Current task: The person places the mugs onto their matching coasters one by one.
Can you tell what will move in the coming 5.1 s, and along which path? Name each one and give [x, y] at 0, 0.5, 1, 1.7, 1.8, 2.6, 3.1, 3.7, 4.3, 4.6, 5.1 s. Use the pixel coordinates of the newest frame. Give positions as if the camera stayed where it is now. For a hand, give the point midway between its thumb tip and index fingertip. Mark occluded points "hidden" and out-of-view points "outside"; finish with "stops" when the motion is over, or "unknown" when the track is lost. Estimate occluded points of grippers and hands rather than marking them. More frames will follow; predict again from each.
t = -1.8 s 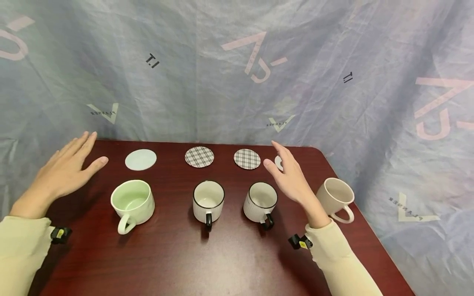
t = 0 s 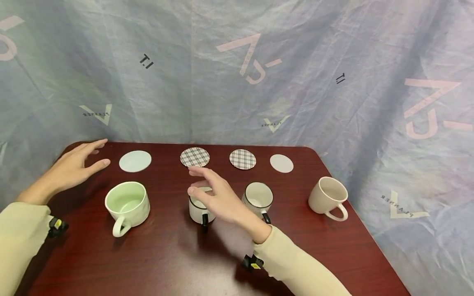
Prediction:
left hand: [108, 150] [112, 153] [113, 156] [116, 158] [116, 158] [120, 160] unknown
right hand: [189, 179] [172, 189] [160, 200] [150, 213] [150, 213] [147, 217] [147, 218] [147, 221] [142, 225] [135, 228] [128, 231]

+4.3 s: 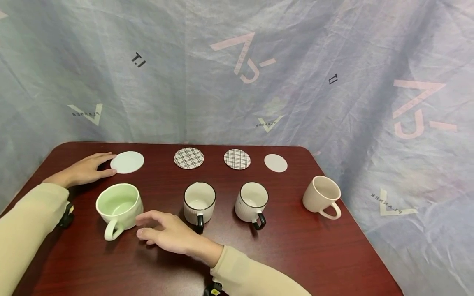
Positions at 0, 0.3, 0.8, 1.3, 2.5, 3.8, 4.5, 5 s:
light green mug: [120, 207] [120, 207] [120, 207] [120, 207] [120, 208] [121, 208] [120, 207] [120, 196]
right hand: [135, 228] [128, 231] [120, 235] [110, 238] [112, 234] [115, 233] [118, 232] [118, 219]

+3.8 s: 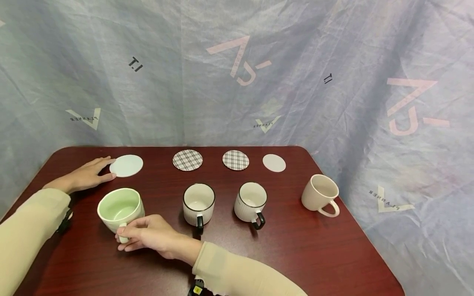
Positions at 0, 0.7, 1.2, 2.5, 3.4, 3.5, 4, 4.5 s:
light green mug: [121, 210] [121, 210] [120, 199] [120, 164] [126, 153] stops
right hand: [116, 235] [118, 235] [119, 222] [115, 183] [119, 168] [119, 168] [119, 165] [123, 165]

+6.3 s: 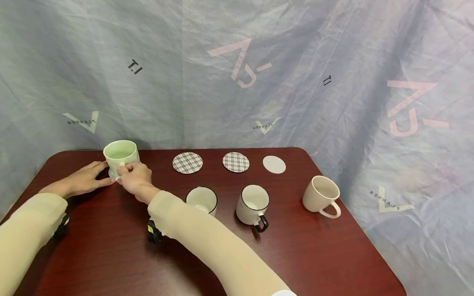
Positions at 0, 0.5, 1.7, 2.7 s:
left hand: [111, 170] [111, 169] [111, 170] [103, 148]

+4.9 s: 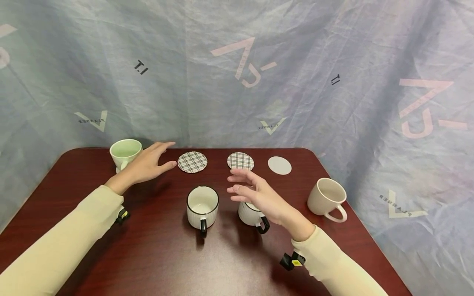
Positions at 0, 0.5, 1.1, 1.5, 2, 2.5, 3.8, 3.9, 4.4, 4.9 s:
left hand: [175, 153] [179, 155] [181, 157] [183, 158] [184, 159] [184, 160] [183, 162] stops
right hand: [232, 180] [228, 190] [225, 203] [224, 206] [224, 212] [224, 215] [222, 218] [222, 219] [220, 222] [211, 229]

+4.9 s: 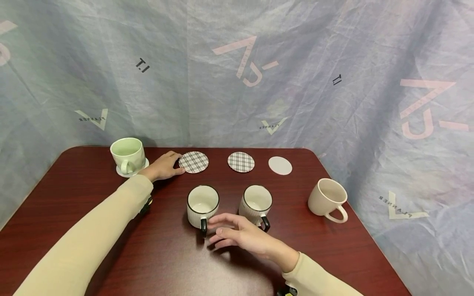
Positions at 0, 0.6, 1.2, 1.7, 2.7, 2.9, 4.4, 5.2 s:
white mug with black rim and handle: [203, 207] [203, 207] [203, 207] [203, 207] [203, 207] [203, 206] [205, 178] [204, 157]
right hand: [212, 228] [204, 231] [200, 232] [199, 230] [199, 232] [200, 231] [204, 195] [202, 172]

